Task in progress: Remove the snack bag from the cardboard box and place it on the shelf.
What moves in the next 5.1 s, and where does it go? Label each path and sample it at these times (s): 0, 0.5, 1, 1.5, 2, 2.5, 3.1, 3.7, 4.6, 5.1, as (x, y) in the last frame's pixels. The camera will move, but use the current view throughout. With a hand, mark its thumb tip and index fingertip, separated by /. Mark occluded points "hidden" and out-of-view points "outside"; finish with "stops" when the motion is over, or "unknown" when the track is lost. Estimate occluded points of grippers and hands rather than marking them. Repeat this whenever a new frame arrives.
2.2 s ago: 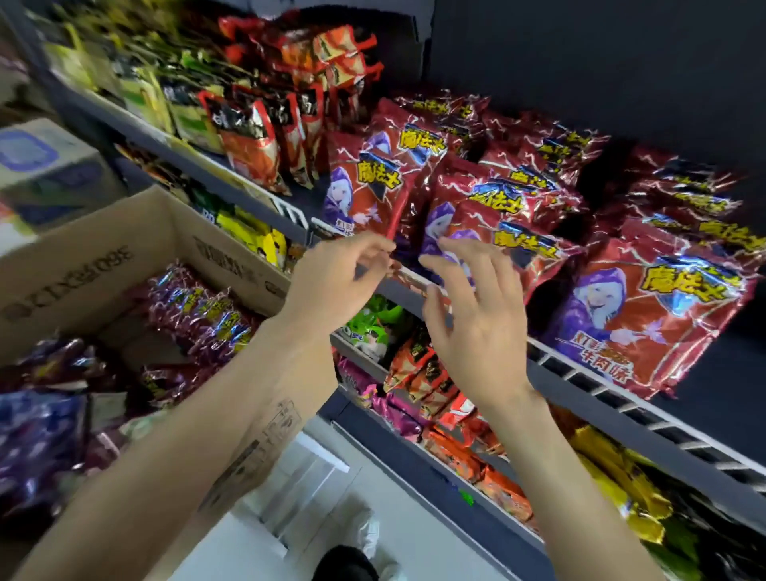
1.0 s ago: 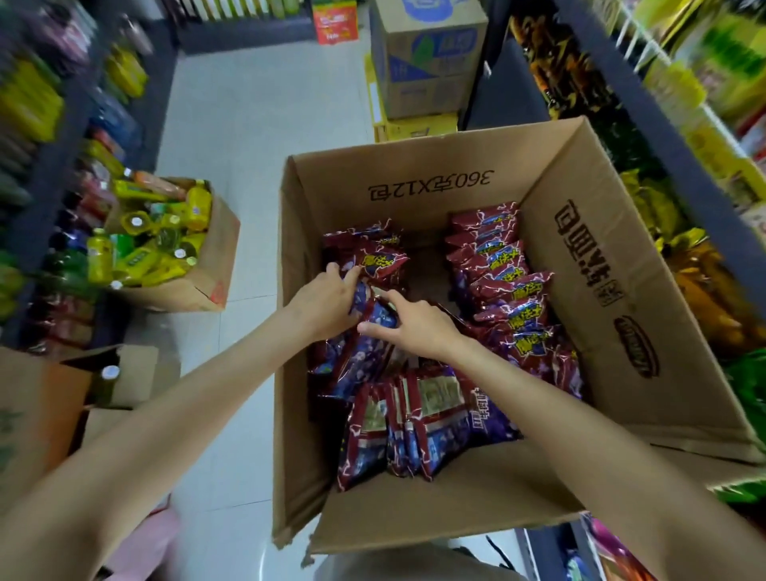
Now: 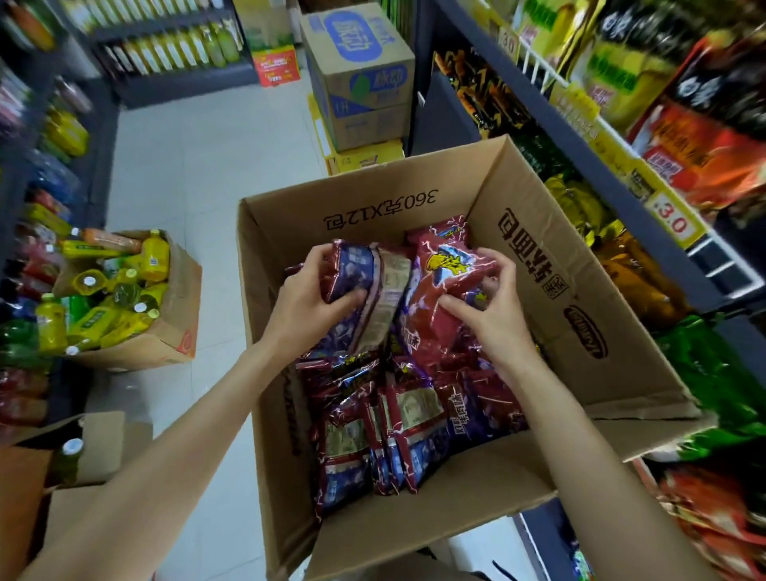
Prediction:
red and purple snack bag: (440, 300) outside hidden hidden hidden hidden hidden hidden hidden hidden
red and purple snack bag: (359, 300) (647, 332) outside outside outside outside outside outside outside outside
left hand: (367, 289)/(346, 246) (638, 311)/(645, 252) outside unknown
right hand: (438, 296)/(479, 245) outside unknown

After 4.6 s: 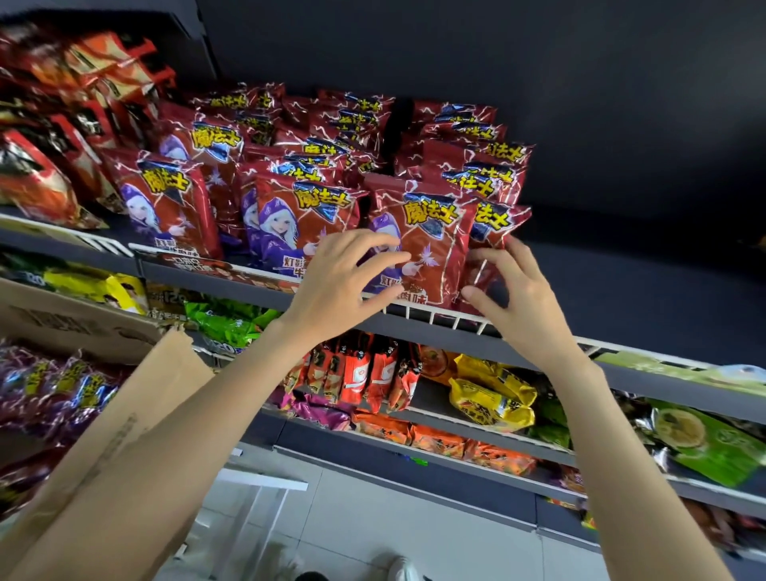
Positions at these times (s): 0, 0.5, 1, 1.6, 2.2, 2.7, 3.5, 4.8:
red and purple snack bag: hidden hidden hidden outside outside outside (145, 336) (603, 147)
red and purple snack bag: hidden hidden hidden outside outside outside outside (688, 188)
left hand: (403, 278)/(403, 248) (217, 335)/(230, 325) outside outside outside outside outside (655, 192)/(660, 179)
right hand: (465, 288)/(472, 256) (267, 319)/(267, 312) outside outside outside outside (141, 267)/(181, 289) (646, 127)/(651, 121)

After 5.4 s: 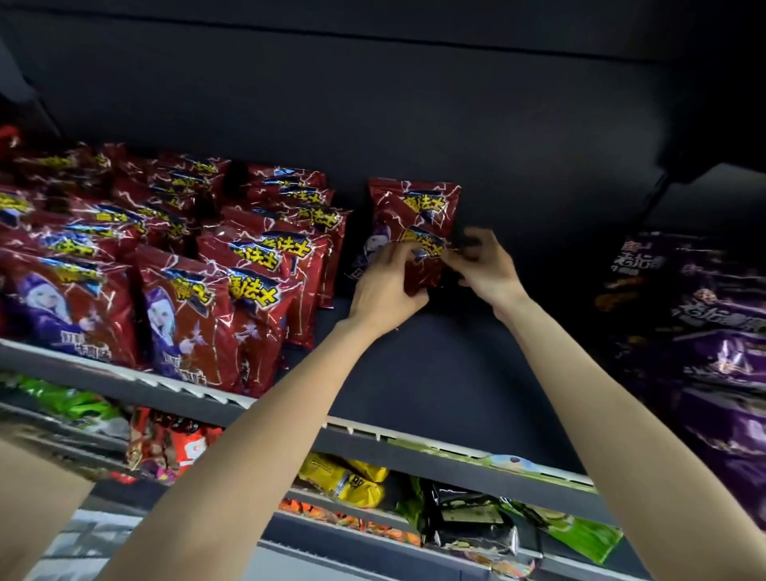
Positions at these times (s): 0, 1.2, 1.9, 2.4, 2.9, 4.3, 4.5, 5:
red and purple snack bag: (410, 254) (406, 221) stops
red and purple snack bag: hidden hidden outside outside outside outside outside (50, 429)
red and purple snack bag: hidden hidden outside outside outside outside outside (284, 423)
left hand: (425, 290)/(416, 247) (2, 437)/(21, 436) outside outside outside outside outside (17, 340)/(2, 353)
right hand: (441, 250)/(459, 233) (95, 386)/(114, 387) outside outside outside outside outside (292, 337)/(280, 322)

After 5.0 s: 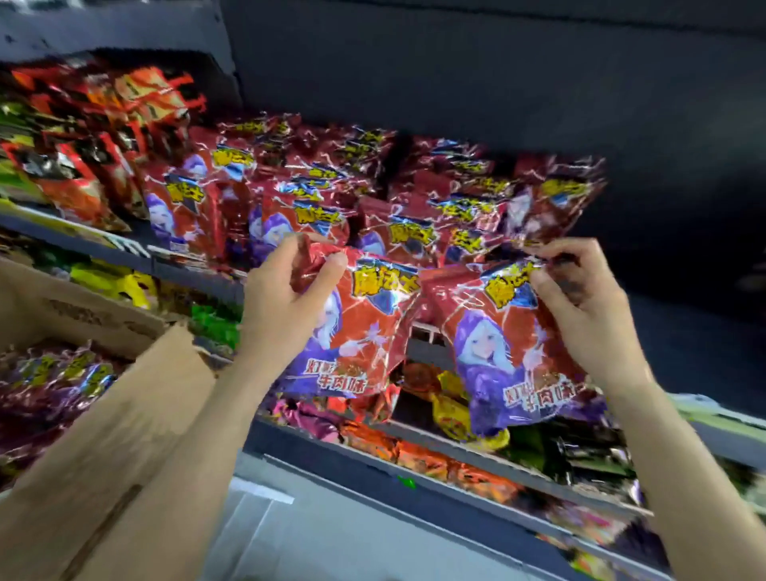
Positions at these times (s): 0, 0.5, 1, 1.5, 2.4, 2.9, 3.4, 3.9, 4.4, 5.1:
red and purple snack bag: (353, 323) (532, 251) (511, 231) (546, 197) stops
red and purple snack bag: (512, 343) (669, 257) (579, 259) (554, 249) (551, 231) stops
red and purple snack bag: hidden hidden hidden hidden hidden hidden (3, 532) (37, 483) (3, 435) (166, 359)
left hand: (341, 253)/(332, 261) (555, 183)/(519, 189) (535, 190)/(539, 173) (536, 167)/(536, 164) (188, 377)/(208, 358) outside outside outside outside outside
right hand: (532, 271)/(537, 256) (759, 213)/(735, 204) (641, 220)/(633, 209) (582, 242)/(595, 205) (263, 345)/(255, 337) outside outside outside/(24, 439) (17, 415)/(31, 390) (180, 324)/(213, 301)

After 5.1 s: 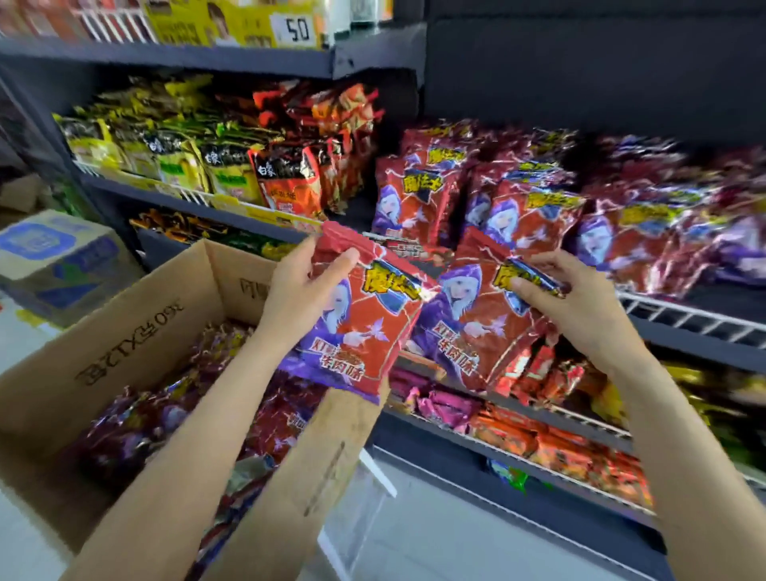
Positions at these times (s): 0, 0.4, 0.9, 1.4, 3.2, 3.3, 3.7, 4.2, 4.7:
red and purple snack bag: (481, 309) outside outside outside stops
red and purple snack bag: (357, 314) (665, 327) outside outside hidden hidden hidden hidden hidden
red and purple snack bag: hidden hidden hidden hidden (259, 496) (261, 486) (267, 419) (295, 310) (572, 297)
red and purple snack bag: hidden hidden hidden hidden hidden (211, 532) (213, 461) (195, 352) (459, 339)
left hand: (352, 250)/(356, 247) (653, 253)/(656, 250) outside outside/(758, 186) unknown
right hand: (510, 277)/(519, 262) outside outside outside (204, 496)/(218, 471) (214, 481)/(224, 459) (266, 387)/(249, 377) (308, 276)/(323, 287) (630, 254)/(615, 277)

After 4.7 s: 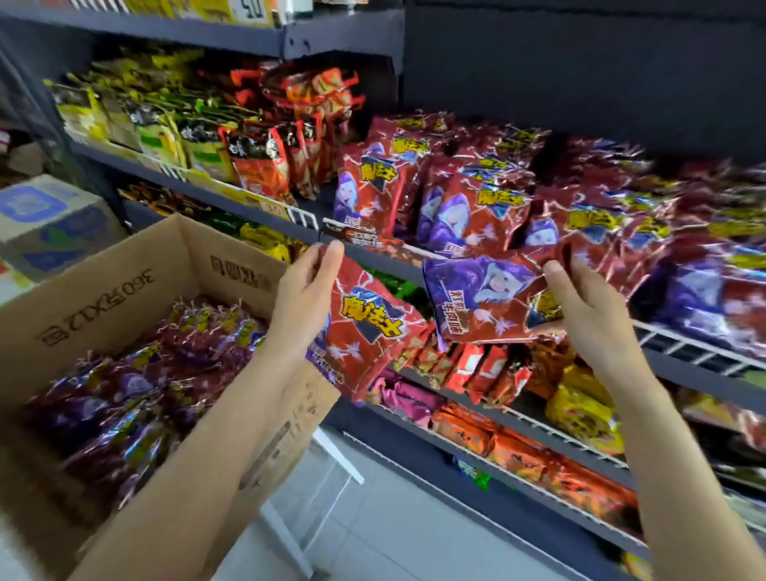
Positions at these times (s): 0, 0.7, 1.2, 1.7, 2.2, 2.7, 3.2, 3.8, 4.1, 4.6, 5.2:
red and purple snack bag: (493, 296) outside outside outside outside outside hidden hidden hidden hidden hidden
red and purple snack bag: (363, 327) (750, 254) (747, 287) (746, 287) (751, 283) outside hidden hidden hidden hidden hidden
red and purple snack bag: hidden hidden hidden hidden hidden hidden hidden (180, 379) (190, 386) (176, 342) (358, 249)
red and purple snack bag: hidden hidden hidden hidden hidden hidden hidden (136, 430) (132, 425) (111, 383) (224, 277)
left hand: (338, 238)/(340, 270) outside/(649, 168) outside/(680, 200) (752, 315)/(708, 221) (710, 299)/(705, 211) (687, 300)/(687, 284) (204, 364)/(214, 361) (152, 396)/(152, 380) (149, 417)/(154, 378) (129, 353)/(136, 340) (210, 223)/(216, 216)
right hand: (543, 256)/(540, 280) outside outside (755, 295)/(765, 277) (722, 305)/outside (742, 293)/(732, 278) (304, 321)/(299, 319) (188, 369)/(181, 359) (200, 378)/(180, 357) (179, 323)/(185, 315) (384, 234)/(384, 225)

